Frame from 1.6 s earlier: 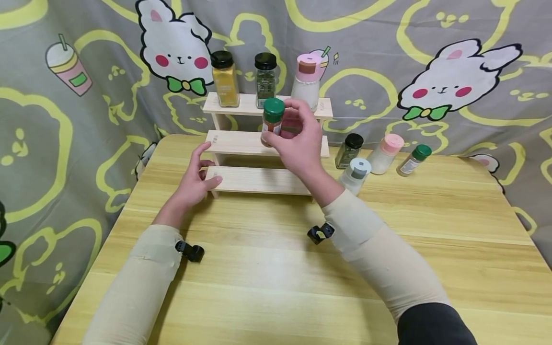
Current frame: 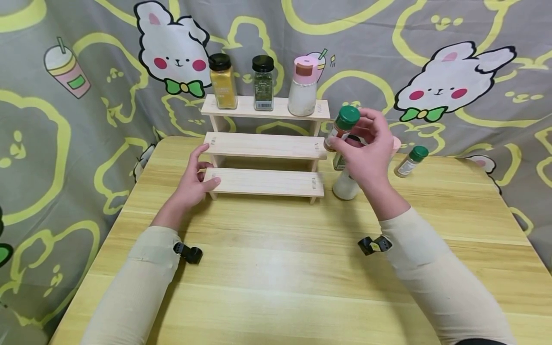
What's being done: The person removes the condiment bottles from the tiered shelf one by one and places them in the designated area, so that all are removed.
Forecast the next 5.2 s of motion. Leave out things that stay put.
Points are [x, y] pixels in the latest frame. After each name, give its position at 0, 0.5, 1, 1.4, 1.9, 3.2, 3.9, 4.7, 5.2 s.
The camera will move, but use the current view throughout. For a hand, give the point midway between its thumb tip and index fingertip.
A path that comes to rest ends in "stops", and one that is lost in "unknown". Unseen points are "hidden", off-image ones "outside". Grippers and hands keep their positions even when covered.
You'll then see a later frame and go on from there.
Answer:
small green-capped bottle of red spice: [342, 127] [363, 127] [384, 132] [392, 140] [394, 152] [390, 178] [388, 182] [389, 182] [384, 185]
right hand: [343, 123] [367, 121] [388, 127] [396, 134] [399, 146] [394, 175] [393, 179] [398, 175] [406, 162]

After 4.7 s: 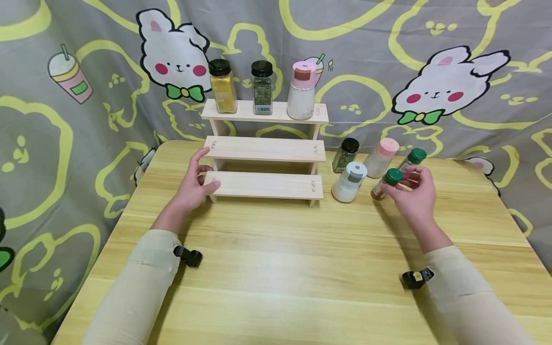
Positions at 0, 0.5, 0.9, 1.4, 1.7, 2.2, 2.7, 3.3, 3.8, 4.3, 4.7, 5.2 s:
right hand: [397, 177] [404, 164] [403, 153] [393, 141] [383, 134] [367, 120] [353, 113] [336, 104] [323, 96] [312, 89] [304, 87] [301, 87]

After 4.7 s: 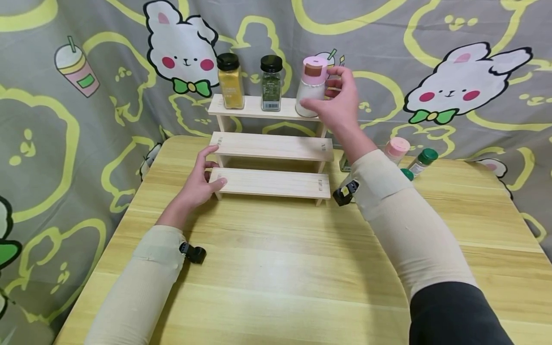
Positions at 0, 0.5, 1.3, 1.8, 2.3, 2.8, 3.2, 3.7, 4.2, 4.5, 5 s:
white shaker with pink and brown cap: [311, 86] [311, 87] [317, 83] [332, 84] [355, 88] [380, 93] [401, 100] [425, 109] [446, 120] [456, 130] [463, 148]
right hand: [314, 84] [311, 84] [317, 80] [332, 81] [357, 86] [381, 92] [402, 98] [426, 106] [449, 117] [462, 126] [468, 146]

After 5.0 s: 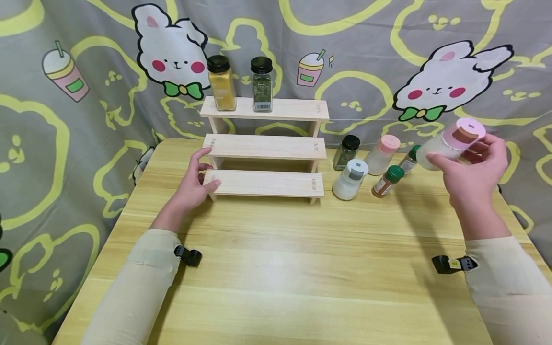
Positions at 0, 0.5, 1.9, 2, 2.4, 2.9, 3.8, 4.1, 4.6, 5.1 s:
white shaker with pink and brown cap: [449, 144] [446, 162] [428, 184] [426, 185] [423, 188] [422, 189] [409, 192] stops
right hand: [455, 142] [449, 159] [431, 181] [429, 182] [426, 185] [425, 186] [437, 175] [441, 168] [442, 155] [435, 139]

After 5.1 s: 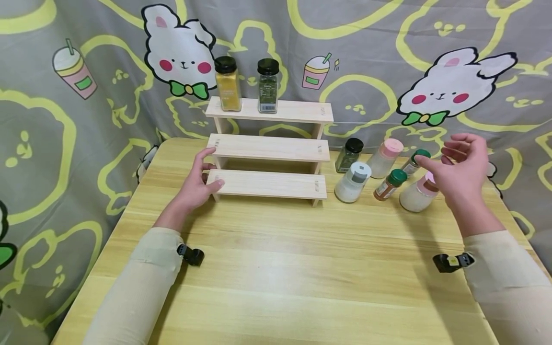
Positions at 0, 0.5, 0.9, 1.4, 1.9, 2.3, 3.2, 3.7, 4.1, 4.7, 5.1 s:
right hand: [438, 143] [424, 127] [407, 115] [385, 105] [369, 103] [355, 100] [319, 95] [305, 92] [297, 87] [277, 82] [267, 81]

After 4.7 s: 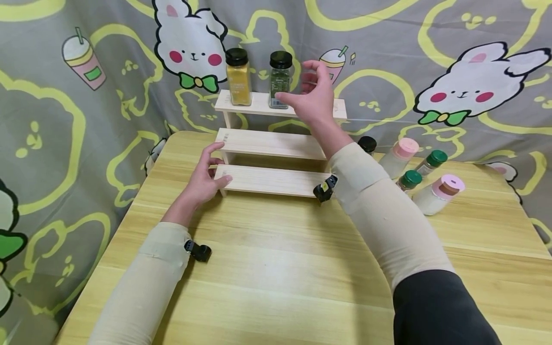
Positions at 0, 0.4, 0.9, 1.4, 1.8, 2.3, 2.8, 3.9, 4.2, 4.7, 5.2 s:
black-capped glass jar of green herbs: [280, 80] [280, 80] [280, 80] [280, 80] [281, 79] [285, 81] [291, 84] [330, 104] [342, 114] [359, 134] [379, 159]

